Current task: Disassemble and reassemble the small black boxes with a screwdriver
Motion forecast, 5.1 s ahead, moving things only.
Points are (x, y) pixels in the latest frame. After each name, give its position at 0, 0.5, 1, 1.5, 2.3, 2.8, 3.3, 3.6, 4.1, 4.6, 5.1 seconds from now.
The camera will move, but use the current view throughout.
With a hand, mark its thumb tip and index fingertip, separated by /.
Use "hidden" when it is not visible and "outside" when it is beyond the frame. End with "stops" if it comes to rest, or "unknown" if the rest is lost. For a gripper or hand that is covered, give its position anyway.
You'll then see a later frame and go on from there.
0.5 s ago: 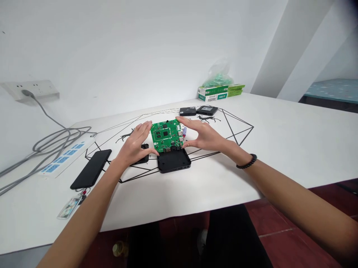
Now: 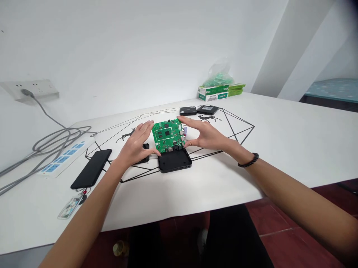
green circuit board: (168, 136) (170, 140) (169, 136) (169, 136) (169, 136) (167, 126) (164, 131) (162, 132) stops
black box tray shell: (175, 161) (175, 161) (175, 161) (175, 161) (175, 161) (175, 161) (175, 161) (175, 161) (170, 150) (167, 144) (167, 144)
flat black box lid: (143, 154) (143, 154) (143, 154) (143, 154) (143, 154) (136, 155) (137, 155) (139, 153) (149, 161) (174, 171) (175, 169)
silver metal plate with yellow pad: hidden hidden hidden hidden hidden (138, 153) (139, 153) (140, 150) (156, 159) (175, 170) (174, 168)
left hand: (161, 153)/(156, 122) (159, 152)/(158, 132) (161, 152)/(157, 123) (162, 154)/(157, 122) (162, 153)/(158, 123) (142, 162)/(140, 137) (143, 164)/(142, 143) (145, 158)/(142, 146) (153, 167)/(160, 137) (182, 187)/(178, 153) (165, 176)/(168, 156)
right hand: (183, 147)/(175, 117) (184, 150)/(175, 126) (182, 148)/(176, 119) (183, 147)/(175, 118) (179, 140)/(174, 119) (172, 126)/(172, 118) (164, 129)/(167, 127) (163, 130)/(167, 127) (172, 162)/(172, 161) (200, 147)/(201, 141) (212, 143)/(212, 146)

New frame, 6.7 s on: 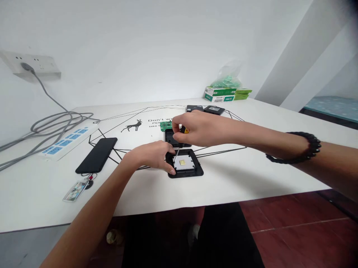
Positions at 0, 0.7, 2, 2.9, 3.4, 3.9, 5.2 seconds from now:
black and yellow screwdriver: (181, 136) (181, 135) (182, 136) (183, 135) (188, 136) (208, 135) (201, 133)
left hand: (176, 175)/(174, 158) (176, 175)/(174, 156) (165, 158)/(175, 161) (169, 162)/(176, 163) (178, 162)/(176, 167) (157, 149)/(155, 153) (183, 158)/(191, 153)
right hand: (176, 137)/(180, 137) (172, 138)/(171, 130) (173, 133)/(174, 130) (177, 136)/(176, 130) (181, 134)/(187, 134) (203, 131)/(210, 134) (191, 130)/(192, 126)

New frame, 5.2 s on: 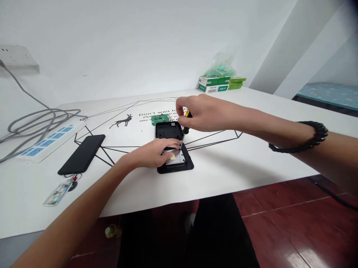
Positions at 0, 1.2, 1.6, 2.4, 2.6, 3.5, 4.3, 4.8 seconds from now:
black and yellow screwdriver: (186, 125) (184, 124) (185, 124) (185, 123) (185, 124) (186, 123) (198, 134) (198, 133)
left hand: (172, 153)/(182, 146) (177, 149)/(180, 153) (173, 143)/(180, 147) (175, 145)/(180, 154) (175, 145)/(180, 153) (180, 149)/(180, 155) (144, 147)/(145, 151) (161, 143)/(167, 147)
right hand: (179, 122)/(180, 119) (178, 121)/(179, 113) (178, 122)/(177, 113) (180, 120)/(176, 110) (179, 119)/(177, 114) (181, 121)/(184, 120) (194, 128)/(199, 130) (194, 127)/(197, 130)

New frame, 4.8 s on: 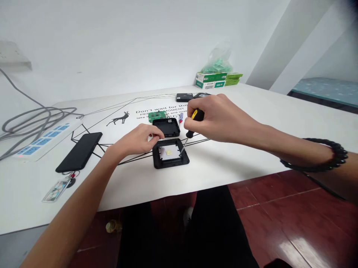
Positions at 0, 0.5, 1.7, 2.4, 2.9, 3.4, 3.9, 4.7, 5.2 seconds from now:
black and yellow screwdriver: (192, 129) (190, 130) (188, 129) (186, 129) (187, 129) (190, 130) (198, 129) (212, 134) (207, 136)
left hand: (157, 140)/(163, 143) (165, 144)/(173, 146) (172, 152)/(177, 157) (173, 153)/(180, 158) (173, 152)/(180, 157) (174, 152)/(180, 157) (180, 153)/(181, 158) (146, 142)/(144, 145) (148, 127)/(151, 131)
right hand: (188, 123)/(191, 126) (179, 128)/(189, 129) (179, 123)/(183, 123) (179, 124)/(180, 124) (177, 126)/(179, 124) (183, 130)/(184, 125) (192, 128)/(194, 127) (209, 136)/(212, 138) (184, 117)/(184, 121)

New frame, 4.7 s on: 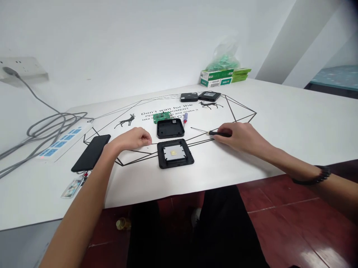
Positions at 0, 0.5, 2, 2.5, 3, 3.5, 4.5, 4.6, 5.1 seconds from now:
silver metal plate with yellow pad: (174, 153) (174, 153) (172, 131) (171, 128) (165, 122) (164, 121) (163, 121) (162, 121) (161, 118)
left hand: (151, 143)/(150, 146) (152, 128)/(156, 132) (171, 140)/(168, 131) (168, 138)/(165, 124) (163, 132)/(159, 118) (162, 132)/(158, 117) (160, 131)/(157, 114) (159, 131)/(157, 114) (157, 128)/(157, 108)
right hand: (214, 135)/(218, 137) (187, 118)/(188, 122) (173, 139)/(172, 133) (172, 136)/(168, 127) (171, 131)/(167, 116) (172, 131)/(164, 113) (169, 128)/(166, 116) (169, 128)/(164, 115) (170, 123)/(160, 106)

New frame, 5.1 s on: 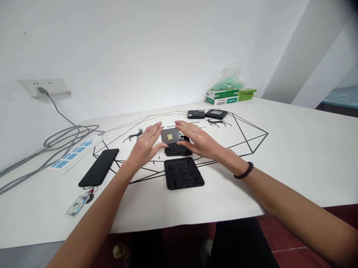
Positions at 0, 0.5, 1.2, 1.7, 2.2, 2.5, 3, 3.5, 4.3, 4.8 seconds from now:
silver metal plate with yellow pad: (171, 136) (171, 135) (171, 135) (171, 135) (171, 137) (171, 136) (171, 135) (172, 135) (183, 137) (212, 139)
left hand: (167, 146)/(168, 127) (167, 145)/(168, 126) (168, 146)/(169, 127) (167, 143)/(168, 125) (166, 144)/(168, 130) (167, 145)/(167, 127) (166, 144)/(168, 126) (168, 145)/(169, 126) (173, 150)/(173, 133) (159, 141)/(165, 138)
right hand: (180, 141)/(170, 125) (179, 141)/(171, 124) (181, 141)/(172, 123) (179, 141)/(173, 126) (178, 143)/(173, 130) (180, 141)/(172, 127) (180, 140)/(170, 127) (181, 139)/(173, 126) (186, 144)/(182, 133) (216, 145)/(213, 140)

